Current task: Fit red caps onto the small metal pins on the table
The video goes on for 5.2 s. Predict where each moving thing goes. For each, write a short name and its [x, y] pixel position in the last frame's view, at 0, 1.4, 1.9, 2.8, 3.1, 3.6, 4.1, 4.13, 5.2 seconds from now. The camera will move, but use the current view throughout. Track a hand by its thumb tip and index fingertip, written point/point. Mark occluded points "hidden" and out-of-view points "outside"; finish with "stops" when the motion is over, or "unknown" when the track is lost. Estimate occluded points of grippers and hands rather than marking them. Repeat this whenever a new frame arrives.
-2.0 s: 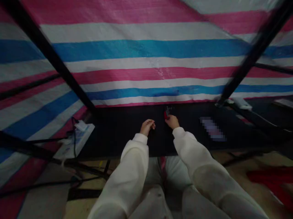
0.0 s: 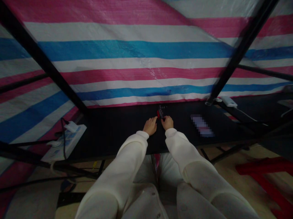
red cap: hidden [153, 116] [154, 115] [152, 119] [140, 116] [131, 117] stops
left hand: [157, 124]/[158, 118] [153, 118]/[154, 116] [156, 119]/[156, 112] [155, 119]/[155, 118] [144, 116]/[143, 117] [134, 120]/[132, 121] [135, 120]/[133, 121] [135, 120]/[132, 120] [158, 118]/[159, 115]
right hand: [163, 119]/[164, 118] [159, 119]/[159, 119] [158, 119]/[159, 119] [156, 120]/[156, 119] [157, 119]/[156, 118] [158, 118]/[157, 117] [159, 117]/[159, 118] [160, 117]/[159, 118] [161, 117]/[163, 116]

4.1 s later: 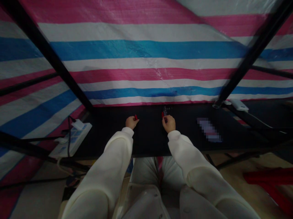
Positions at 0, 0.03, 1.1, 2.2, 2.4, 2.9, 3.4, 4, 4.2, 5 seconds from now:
red cap: hidden hidden hidden [157, 116] [157, 116] [159, 116] [161, 116] [160, 120] [160, 121] [140, 118]
left hand: [139, 120]/[137, 121] [139, 120]/[136, 120] [163, 119]/[163, 116] [156, 119]/[156, 118] [155, 119]/[155, 117] [159, 121]/[160, 114] [159, 122]/[163, 115] [159, 121]/[161, 118] [159, 121]/[161, 119] [140, 116]/[141, 116]

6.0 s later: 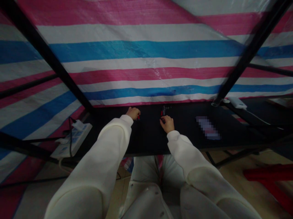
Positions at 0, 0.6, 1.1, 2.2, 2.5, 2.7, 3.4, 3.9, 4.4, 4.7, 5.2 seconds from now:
red cap: [162, 113] [162, 113] hidden [151, 117] [152, 117] [152, 117] [150, 116] [156, 118] [157, 118] [148, 112] [141, 116]
small metal pin: hidden hidden hidden hidden [160, 113] [157, 116] [156, 117] hidden hidden hidden hidden
left hand: [138, 116]/[140, 116] [150, 116]/[152, 111] [162, 117]/[163, 109] [151, 119]/[150, 119] [151, 119]/[149, 119] [151, 118]/[149, 118] [151, 119]/[149, 115] [154, 121]/[155, 116] [157, 118]/[157, 117] [148, 110]/[147, 110] [141, 114]/[141, 114]

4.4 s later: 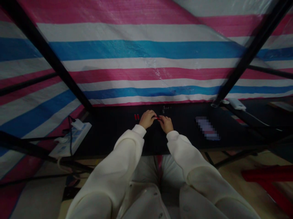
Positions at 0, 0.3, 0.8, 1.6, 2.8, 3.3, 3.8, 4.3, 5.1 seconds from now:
red cap: [157, 118] [148, 112] [141, 116] stops
left hand: [157, 118]/[157, 117] [148, 110]/[147, 110] [141, 114]/[141, 114] [140, 114]/[142, 115] [140, 115]/[142, 115] [141, 116]/[142, 115] [158, 116]/[159, 111] [161, 114]/[162, 109] [152, 122]/[150, 121]
right hand: [159, 120]/[159, 116] [159, 121]/[159, 116] [159, 121]/[159, 117] [159, 121]/[159, 118] [159, 120]/[159, 118] [159, 120]/[159, 118] [165, 117]/[165, 116] [168, 115]/[167, 114] [160, 117]/[162, 113]

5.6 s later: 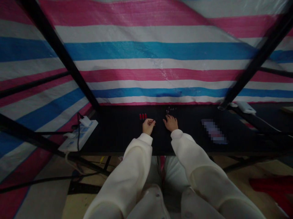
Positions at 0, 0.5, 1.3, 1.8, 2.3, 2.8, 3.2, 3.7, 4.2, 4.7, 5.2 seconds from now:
black cap: [152, 122] [153, 121] [153, 119] [157, 120] [161, 120] [151, 113] [148, 114] stops
left hand: [155, 121]/[153, 120] [155, 120]/[153, 120] [154, 120]/[153, 118] [158, 122]/[157, 119] [163, 121]/[163, 120] [151, 113]/[152, 112] [148, 114]/[149, 113] [148, 113]/[149, 113] [147, 114]/[149, 112] [149, 115]/[152, 113] [153, 123]/[158, 122]
right hand: [164, 120]/[165, 116] [166, 121]/[165, 120] [166, 122]/[163, 121] [163, 124]/[161, 120] [165, 123]/[162, 119] [166, 122]/[164, 119] [166, 122]/[163, 120] [165, 122]/[163, 120] [166, 122]/[163, 120] [164, 124]/[162, 122] [170, 125]/[169, 120]

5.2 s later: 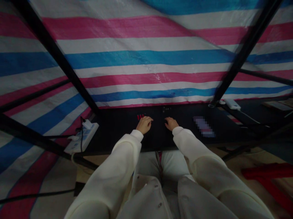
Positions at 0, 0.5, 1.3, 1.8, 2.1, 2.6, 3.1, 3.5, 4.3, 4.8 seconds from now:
black cap: hidden hidden hidden hidden [158, 112] [153, 117] [151, 120] [151, 120] [149, 119] [152, 118]
left hand: [150, 123]/[154, 121] [159, 119]/[160, 112] [162, 113]/[163, 109] [161, 111]/[161, 111] [159, 111]/[160, 112] [155, 116]/[155, 115] [153, 119]/[153, 118] stops
right hand: [166, 123]/[165, 119] [166, 121]/[165, 116] [165, 119]/[165, 115] [164, 118]/[164, 114] [162, 117]/[163, 113] [159, 115]/[161, 111] [159, 116]/[160, 112] [155, 109]/[155, 105] [154, 109]/[154, 109] [160, 113]/[160, 114]

